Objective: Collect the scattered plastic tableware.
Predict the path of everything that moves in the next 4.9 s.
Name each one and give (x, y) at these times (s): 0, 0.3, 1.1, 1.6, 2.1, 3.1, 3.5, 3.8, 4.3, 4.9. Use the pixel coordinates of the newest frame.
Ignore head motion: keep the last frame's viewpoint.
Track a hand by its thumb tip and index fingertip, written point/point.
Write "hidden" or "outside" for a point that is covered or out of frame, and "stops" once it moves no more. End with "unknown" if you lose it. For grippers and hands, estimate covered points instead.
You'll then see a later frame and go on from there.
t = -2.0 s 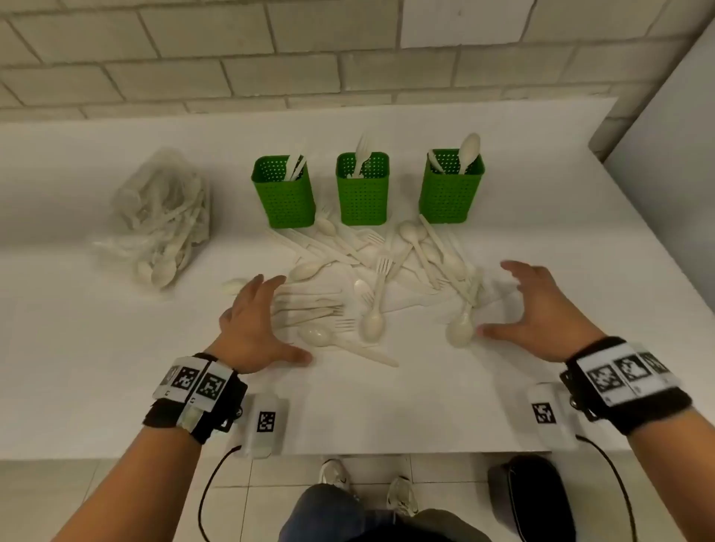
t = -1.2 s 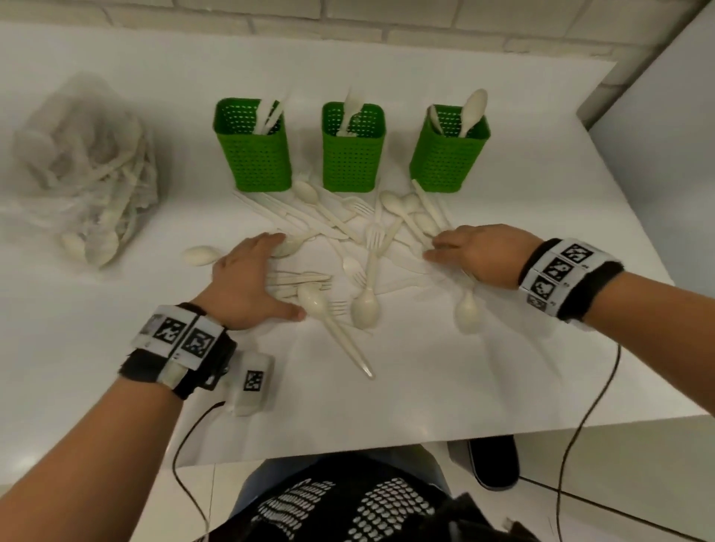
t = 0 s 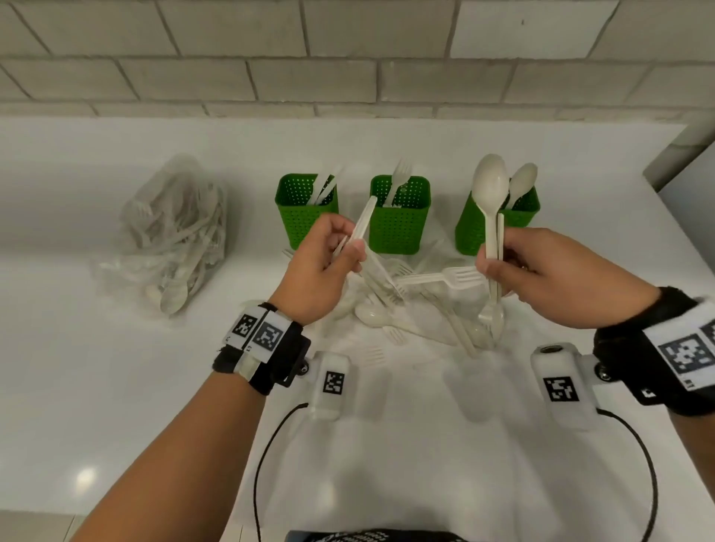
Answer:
bunch of white plastic cutlery, mostly spoons: (360, 237) (370, 204) (377, 208) (375, 179) (385, 205) (359, 246) (341, 260) (366, 270) (342, 272) (416, 269)
left hand: (360, 241)/(357, 236) (371, 204)/(372, 201) (408, 232)/(412, 224) (403, 189)/(410, 195) (424, 232)/(417, 222) (379, 251)/(390, 262) (362, 265)/(372, 272) (391, 284)/(396, 289) (365, 286)/(371, 291) (437, 322)/(430, 298)
right hand: (474, 259)/(490, 275) (436, 232)/(455, 254) (402, 247)/(382, 210) (358, 290)/(375, 248) (373, 282)/(371, 284) (420, 305)/(411, 279) (463, 304)/(485, 310) (473, 295)/(481, 307) (433, 315)/(446, 318) (417, 293)/(415, 294)

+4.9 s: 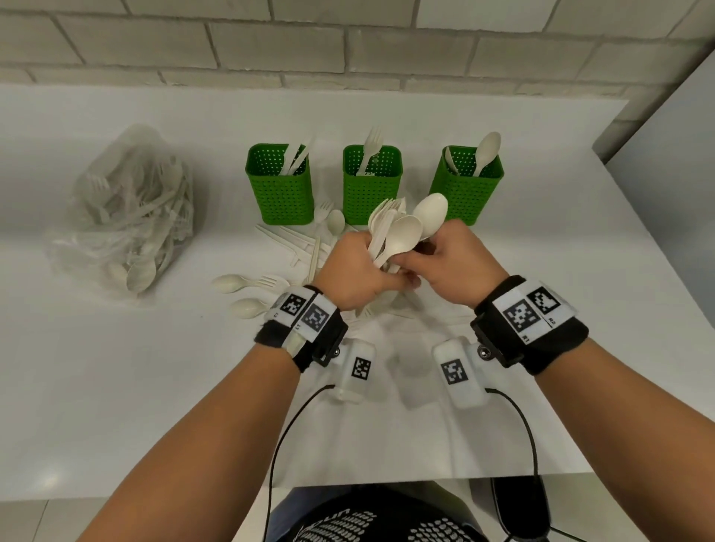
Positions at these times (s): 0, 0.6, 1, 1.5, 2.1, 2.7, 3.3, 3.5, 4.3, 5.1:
bunch of white plastic cutlery, mostly spoons: (391, 237) (337, 242) (276, 232) (194, 258) (206, 249) (169, 274) (183, 259) (245, 233) (236, 225) (260, 237)
left hand: (414, 282)/(406, 260) (361, 255)/(355, 271) (319, 237)/(318, 236) (241, 260)/(241, 262) (245, 252)/(243, 261) (194, 250)/(197, 255) (226, 252)/(220, 248) (281, 254)/(275, 237) (274, 243)/(278, 234) (285, 252)/(295, 250)
right hand: (394, 254)/(392, 256) (418, 321)/(429, 304) (421, 287)/(434, 286) (355, 331)/(370, 316) (275, 327)/(270, 271) (283, 301)/(279, 289) (299, 268)/(314, 278) (276, 262)/(277, 270) (244, 301)/(265, 254) (313, 208)/(303, 226)

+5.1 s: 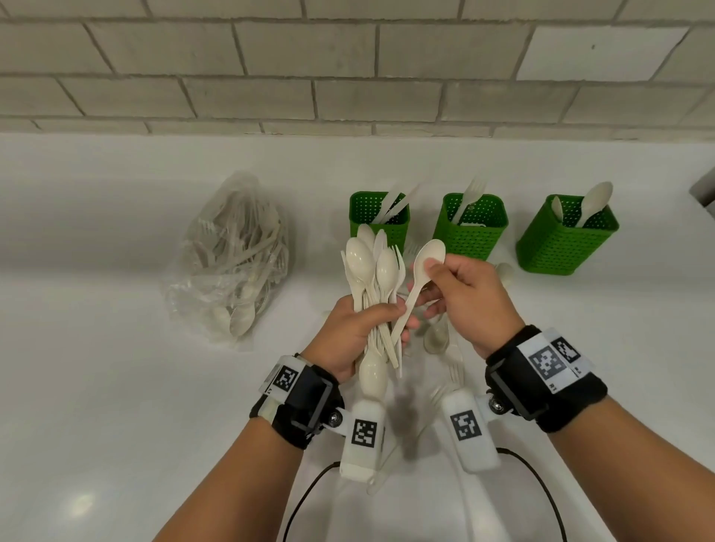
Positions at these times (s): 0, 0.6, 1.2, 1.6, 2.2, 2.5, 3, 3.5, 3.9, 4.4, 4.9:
bunch of white plastic cutlery, mostly spoons: (375, 291) (325, 273) (394, 314) (346, 306) (367, 297) (355, 306) (368, 307) (378, 297) (369, 312) (364, 313) (336, 316)
left hand: (404, 308)/(410, 305) (366, 290)/(352, 293) (412, 356)/(407, 344) (378, 299)/(375, 305) (412, 304)/(409, 294) (385, 298)/(388, 302) (397, 290)/(395, 289) (408, 301)/(420, 288) (384, 298)/(390, 285) (385, 302)/(390, 291) (371, 309)/(363, 297)
right hand: (428, 262)/(414, 278) (431, 433)/(406, 393) (425, 303)/(436, 288) (424, 307)/(446, 298) (401, 320)/(398, 319) (439, 302)/(447, 324) (489, 299)/(509, 317) (386, 310)/(390, 316) (501, 329)/(488, 295) (493, 329)/(502, 325) (415, 319)/(402, 314)

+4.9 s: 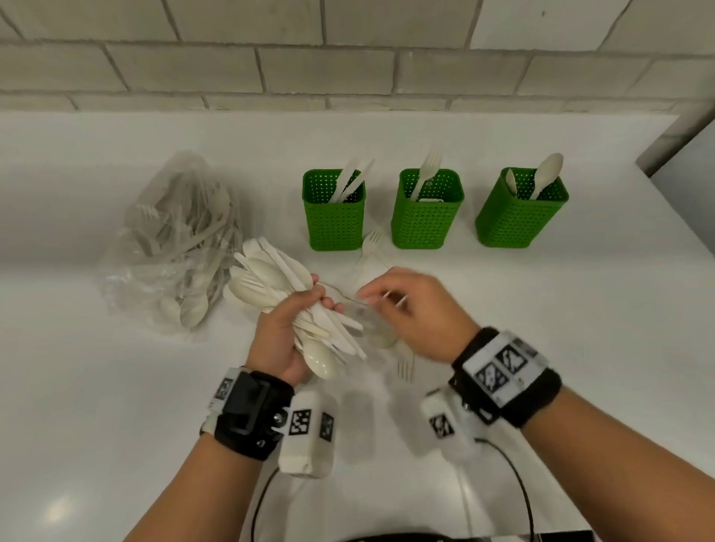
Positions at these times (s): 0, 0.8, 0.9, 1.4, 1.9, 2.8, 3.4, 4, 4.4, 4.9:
bunch of white plastic cutlery, mostly spoons: (290, 300) (300, 277) (319, 278) (320, 279) (313, 280) (333, 291) (332, 295) (325, 301) (327, 313) (281, 297)
bunch of white plastic forks and knives: hidden hidden hidden (372, 248) (390, 273) (388, 249) (378, 251) (381, 300) (380, 316) (404, 309)
left hand: (327, 290)/(319, 279) (342, 284)/(342, 262) (361, 286)/(362, 258) (360, 298)/(359, 278) (353, 293)/(352, 285) (372, 313)/(374, 301) (367, 316)/(377, 300) (363, 326)/(377, 302) (358, 342)/(379, 318) (315, 310)/(319, 296)
right hand: (373, 299)/(359, 294) (352, 275)/(369, 267) (343, 255)/(357, 257) (358, 253)/(368, 275) (381, 276)/(405, 295) (360, 255)/(370, 279) (356, 264)/(363, 288) (380, 302)/(375, 286) (388, 306)/(382, 296) (418, 332)/(397, 306)

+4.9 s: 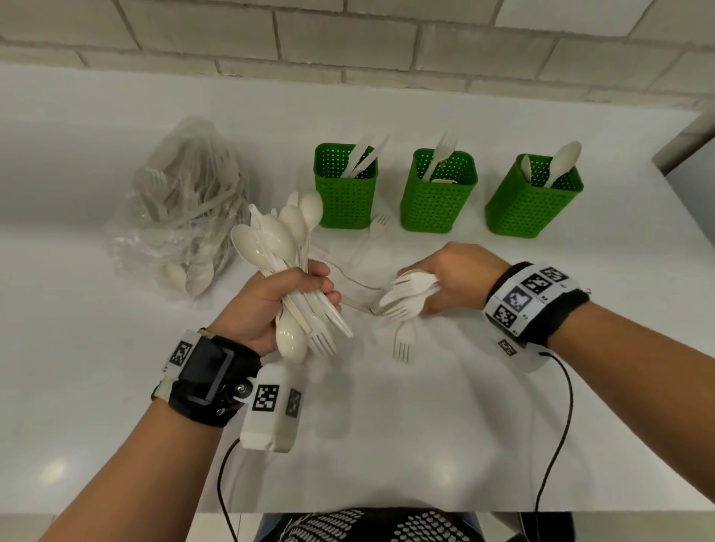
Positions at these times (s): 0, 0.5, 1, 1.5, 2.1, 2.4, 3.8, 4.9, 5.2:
bunch of white plastic cutlery, mostly spoons: (288, 268) (238, 264) (184, 272) (165, 272) (191, 269) (204, 264) (311, 237) (335, 251) (334, 252)
bunch of white plastic forks and knives: (409, 291) (421, 276) (293, 277) (336, 257) (326, 305) (356, 231) (455, 231) (430, 208) (435, 207)
left hand: (322, 283)/(326, 269) (272, 269)/(273, 256) (221, 277)/(222, 263) (207, 273)/(207, 260) (232, 273)/(233, 258) (243, 270)/(246, 256) (347, 251)/(356, 241) (376, 263)/(381, 255) (381, 270)/(390, 261)
right hand: (422, 314)/(402, 287) (426, 297)/(417, 280) (307, 288)/(314, 280) (358, 256)/(348, 253) (339, 292)/(332, 291) (357, 254)/(348, 241) (418, 247)/(424, 229) (389, 223)/(394, 224) (389, 215)/(400, 223)

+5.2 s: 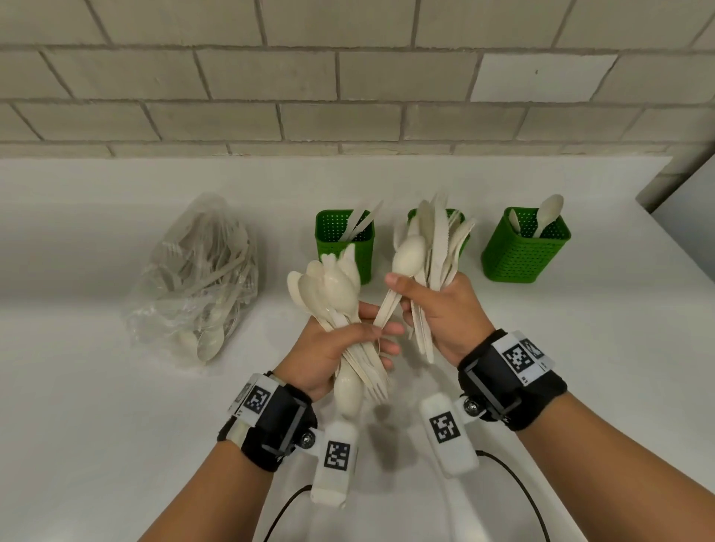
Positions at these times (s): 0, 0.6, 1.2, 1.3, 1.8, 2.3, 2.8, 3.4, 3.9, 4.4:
bunch of white plastic cutlery, mostly spoons: (338, 315) (337, 309) (319, 303) (314, 303) (326, 299) (337, 307) (341, 303) (349, 311) (355, 308) (379, 310)
bunch of white plastic forks and knives: (430, 268) (438, 260) (442, 303) (432, 311) (446, 283) (460, 254) (426, 271) (414, 273) (404, 317) (440, 263)
left hand: (384, 330)/(393, 321) (382, 315)/(376, 312) (355, 290)/(351, 285) (356, 291)/(354, 288) (368, 305)/(359, 304) (380, 320)/(384, 319) (382, 312)/(394, 301) (389, 315)/(395, 315) (395, 335)/(402, 323) (418, 329)/(424, 303)
right hand: (388, 277)/(399, 284) (395, 282)/(405, 274) (398, 332)/(403, 320) (414, 344)/(394, 324) (398, 298)/(415, 294) (406, 265)/(412, 263) (384, 286)/(381, 294) (371, 298)/(384, 307) (392, 329)/(401, 322) (395, 300)/(416, 297)

